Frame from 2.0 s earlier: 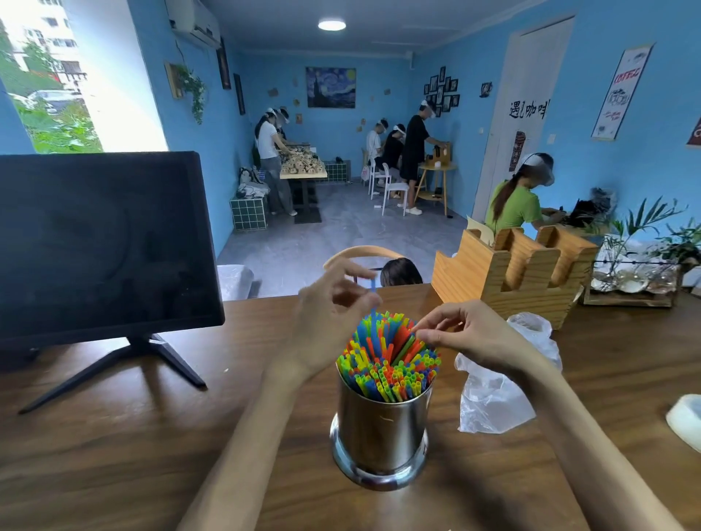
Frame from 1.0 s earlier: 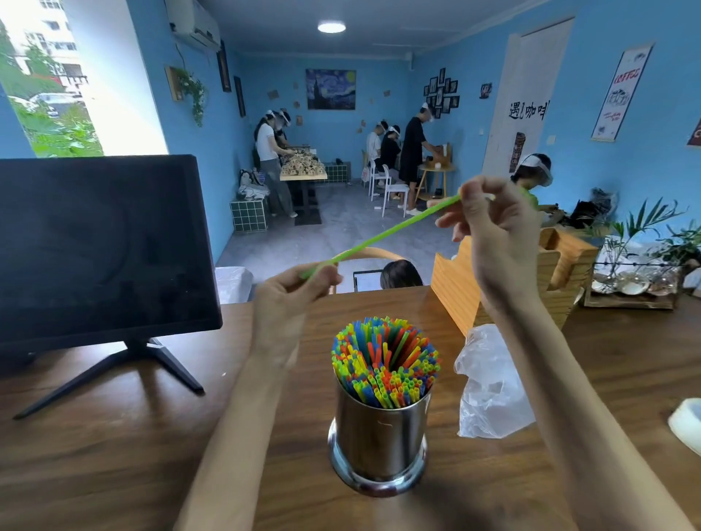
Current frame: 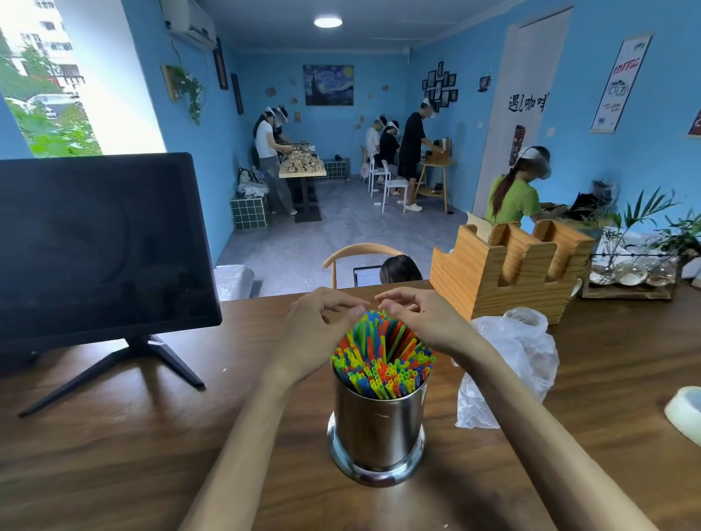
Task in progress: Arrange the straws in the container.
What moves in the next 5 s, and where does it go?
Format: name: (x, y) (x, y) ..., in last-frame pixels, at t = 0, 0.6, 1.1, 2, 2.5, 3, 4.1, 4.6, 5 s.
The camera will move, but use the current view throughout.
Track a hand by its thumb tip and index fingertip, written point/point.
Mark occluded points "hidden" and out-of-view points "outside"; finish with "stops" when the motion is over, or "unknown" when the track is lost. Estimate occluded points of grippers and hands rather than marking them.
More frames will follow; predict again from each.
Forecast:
green straw: hidden hidden (399, 266) (347, 273) (363, 305) hidden hidden hidden hidden
yellow straw: hidden hidden hidden hidden hidden (397, 290) (332, 283) hidden hidden
green straw: hidden hidden hidden hidden hidden hidden hidden (393, 309) (411, 264)
left hand: (362, 306)/(368, 304) (363, 310)/(364, 302) (373, 298)/(383, 305) (324, 232)/(298, 214) (372, 284)/(366, 260) (379, 304)/(381, 287) (314, 251)/(293, 235) (384, 319)/(377, 324) (377, 295)/(387, 285)
right hand: (384, 302)/(375, 302) (378, 295)/(382, 287) (427, 209)/(430, 199) (396, 297)/(399, 305) (395, 314)/(400, 320) (415, 239)/(412, 245) (392, 309)/(395, 322) (397, 277)/(404, 292) (445, 198)/(435, 207)

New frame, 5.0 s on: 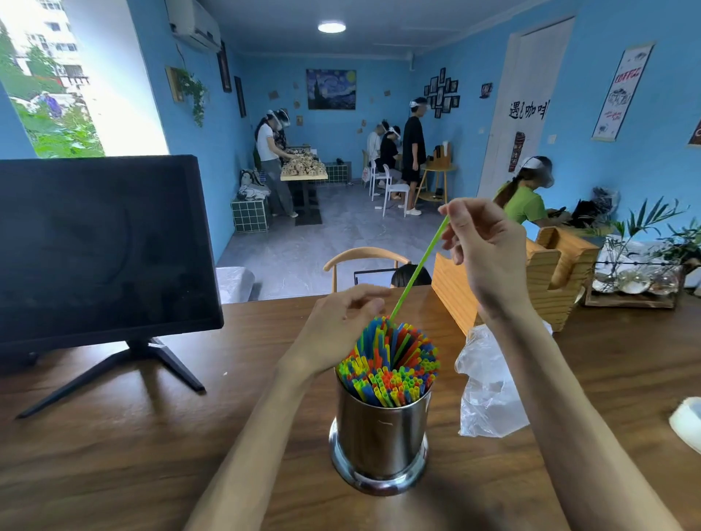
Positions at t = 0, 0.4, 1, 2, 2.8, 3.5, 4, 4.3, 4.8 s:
bunch of colorful straws: (388, 363) (388, 363) (388, 363) (388, 363) (394, 360) (394, 364) (395, 363) (402, 361) (402, 357)
green straw: (417, 270) (374, 250) (346, 287) (372, 307) hidden hidden hidden hidden hidden
left hand: (382, 301)/(393, 291) (335, 255)/(350, 251) (324, 245)/(302, 217) (373, 283)/(375, 243) (417, 382)/(399, 342) (422, 396)/(403, 344) (411, 387)/(392, 342) (414, 381)/(394, 349) (407, 380)/(394, 362)
right hand: (453, 205)/(442, 213) (454, 230)/(440, 234) (415, 317)/(406, 310) (439, 377)/(428, 356) (419, 366)/(416, 344) (412, 358)/(407, 354) (414, 354)/(409, 359) (415, 390)/(409, 353) (411, 372)/(407, 358)

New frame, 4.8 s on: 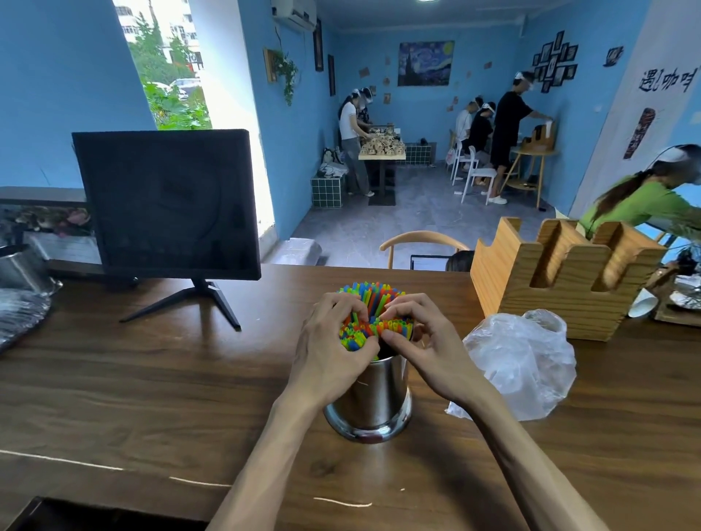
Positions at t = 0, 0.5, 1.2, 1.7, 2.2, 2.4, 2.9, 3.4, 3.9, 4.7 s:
blue straw: hidden hidden hidden hidden hidden hidden hidden (366, 247) (311, 228) hidden
left hand: (375, 340)/(366, 322) (369, 332)/(372, 316) (366, 325)/(367, 315) (364, 322)/(367, 308) (360, 333)/(353, 306) (364, 337)/(358, 317) (365, 338)/(360, 319) (332, 298)/(351, 296) (306, 227)/(313, 219) (365, 300)/(358, 303)
right hand: (383, 335)/(382, 321) (382, 338)/(388, 323) (380, 337)/(383, 325) (382, 343)/(381, 326) (372, 342)/(376, 328) (391, 290)/(384, 293) (346, 280)/(355, 286) (375, 185)/(379, 201) (372, 269)/(376, 271) (365, 269)/(367, 281)

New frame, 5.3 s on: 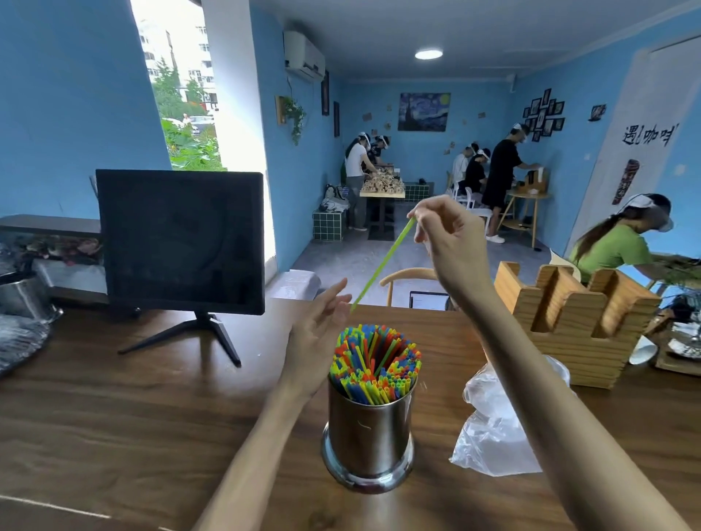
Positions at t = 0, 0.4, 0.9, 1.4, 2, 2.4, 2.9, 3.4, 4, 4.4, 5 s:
green straw: (382, 265) (336, 288) (329, 320) (357, 327) hidden hidden hidden hidden hidden hidden hidden
blue straw: hidden hidden hidden hidden (374, 303) (396, 263) (336, 277) (354, 322) hidden hidden hidden
blue straw: hidden hidden hidden hidden hidden hidden hidden hidden (372, 317) (389, 274) (337, 285)
left hand: (347, 303)/(350, 284) (292, 286)/(294, 289) (319, 279)/(314, 265) (367, 319)/(362, 302) (364, 307)/(367, 299) (360, 297)/(373, 314) (281, 268)/(291, 259) (357, 305)/(350, 291) (362, 307)/(366, 295) (365, 303)/(379, 318) (285, 260)/(295, 259)
right hand: (421, 213)/(412, 221) (407, 274)/(398, 282) (362, 318)/(366, 325) (364, 320)/(370, 330) (387, 263)/(386, 276) (443, 198)/(432, 208) (407, 271)/(400, 274) (366, 321)/(369, 333) (381, 277)/(377, 291) (418, 209)/(409, 220) (404, 299)/(388, 297)

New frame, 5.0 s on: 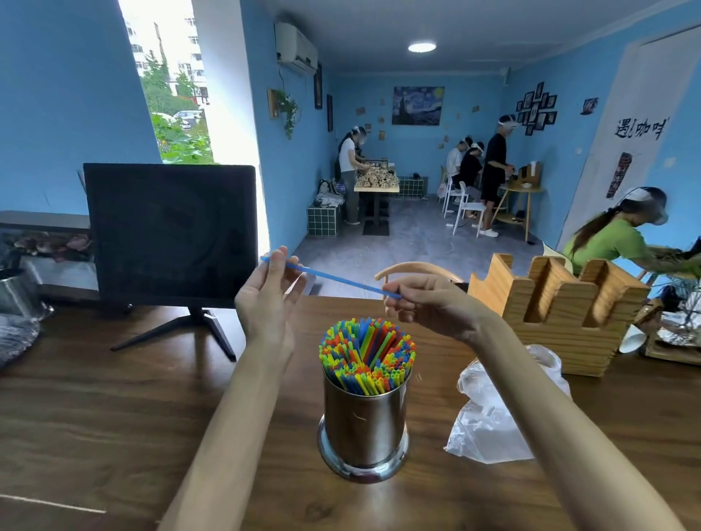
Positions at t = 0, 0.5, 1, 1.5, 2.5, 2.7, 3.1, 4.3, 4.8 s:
blue straw: (331, 277) (352, 311) hidden hidden hidden hidden hidden hidden hidden
yellow straw: hidden hidden hidden hidden hidden hidden hidden (335, 263) (361, 304)
left hand: (279, 253)/(288, 251) (352, 280)/(345, 268) (376, 321)/(370, 320) (361, 299)/(366, 304) (381, 319)/(381, 312) (379, 331)/(382, 327) (382, 332)/(385, 329) (304, 242)/(318, 244) (365, 306)/(370, 278)
right hand: (398, 290)/(382, 289) (366, 313)/(368, 321) (364, 311)/(365, 320) (422, 216)/(414, 219) (400, 331)/(406, 345) (404, 330)/(414, 346) (399, 334)/(408, 344) (396, 296)/(394, 302) (399, 328)/(403, 339)

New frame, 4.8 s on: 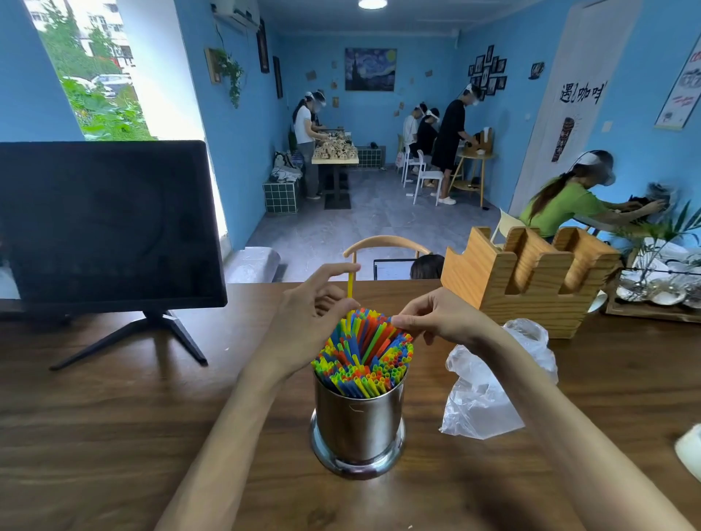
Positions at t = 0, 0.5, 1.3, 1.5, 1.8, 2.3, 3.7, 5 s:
green straw: hidden hidden (399, 245) (352, 256) (327, 259) (324, 300) hidden hidden
left hand: (354, 300)/(359, 269) (365, 314)/(364, 317) (356, 291)/(365, 280) (304, 263)/(304, 260) (269, 238)/(263, 232) (312, 250)/(314, 230) (294, 257)/(308, 253) (348, 285)/(352, 296)
right hand: (391, 318)/(394, 328) (391, 294)/(404, 303) (446, 188)/(438, 193) (423, 241)/(417, 244) (398, 308)/(398, 311) (387, 312)/(391, 320) (416, 232)/(409, 238) (405, 210)/(403, 218)

